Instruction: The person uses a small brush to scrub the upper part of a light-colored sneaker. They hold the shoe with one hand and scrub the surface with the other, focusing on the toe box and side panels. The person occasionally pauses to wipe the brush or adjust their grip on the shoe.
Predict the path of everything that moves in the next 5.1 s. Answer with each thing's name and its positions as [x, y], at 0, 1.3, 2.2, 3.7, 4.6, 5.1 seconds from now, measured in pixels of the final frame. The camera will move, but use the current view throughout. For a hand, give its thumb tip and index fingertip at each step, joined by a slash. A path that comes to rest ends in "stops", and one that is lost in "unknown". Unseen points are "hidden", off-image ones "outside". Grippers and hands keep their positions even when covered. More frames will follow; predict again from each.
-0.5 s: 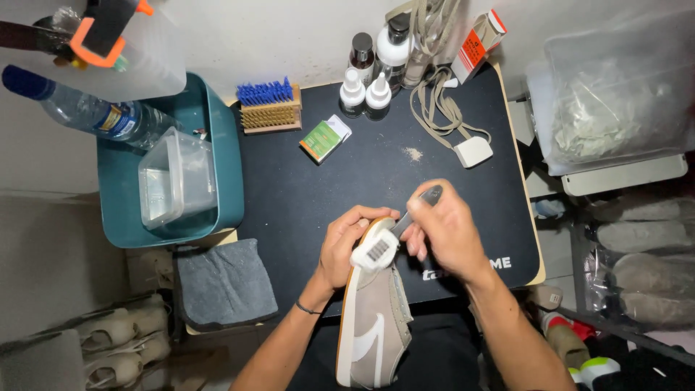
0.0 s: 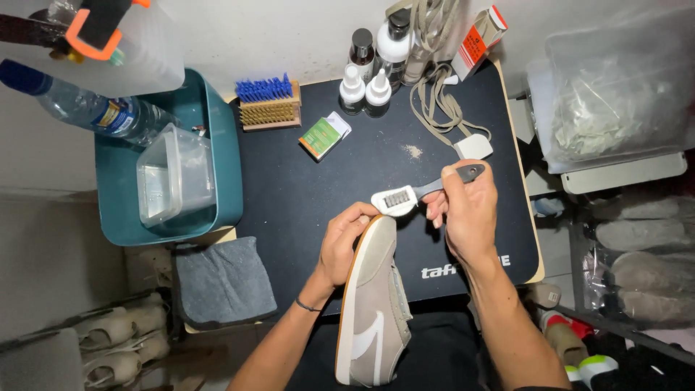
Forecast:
small brush with white head and black handle: [426, 189] [394, 237] [441, 189] [446, 190] [435, 192] [422, 204]
left hand: [363, 220]/[382, 215] [363, 217]/[388, 211] [371, 205]/[376, 205] [359, 198]/[356, 190] [394, 273]/[366, 214] [392, 274]/[370, 210]
right hand: [449, 170]/[451, 170] [407, 209]/[405, 208] [468, 177]/[464, 180] [474, 185]/[470, 187] [461, 178]/[457, 184] [446, 181]/[447, 181]

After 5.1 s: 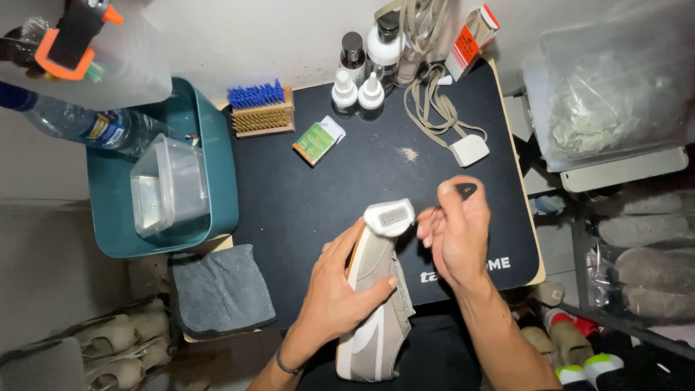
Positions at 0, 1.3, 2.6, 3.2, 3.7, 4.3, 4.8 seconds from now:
grey-beige sneaker with white stripe: [374, 300] [357, 299] [364, 303] [365, 306] [366, 309] [367, 310] [371, 311]
small brush with white head and black handle: [419, 209] [406, 209] [432, 195] [389, 246] [427, 218] [420, 227] [399, 244]
left hand: [390, 281]/[367, 216] [373, 268]/[358, 212] [376, 267]/[366, 225] [380, 270]/[369, 226] [381, 271]/[373, 226] [382, 270]/[373, 231] [389, 270]/[381, 228]
right hand: [444, 186]/[444, 186] [429, 188]/[424, 194] [460, 184]/[460, 188] [412, 226]/[418, 227] [455, 199]/[454, 207] [447, 206]/[452, 209] [421, 222]/[428, 224]

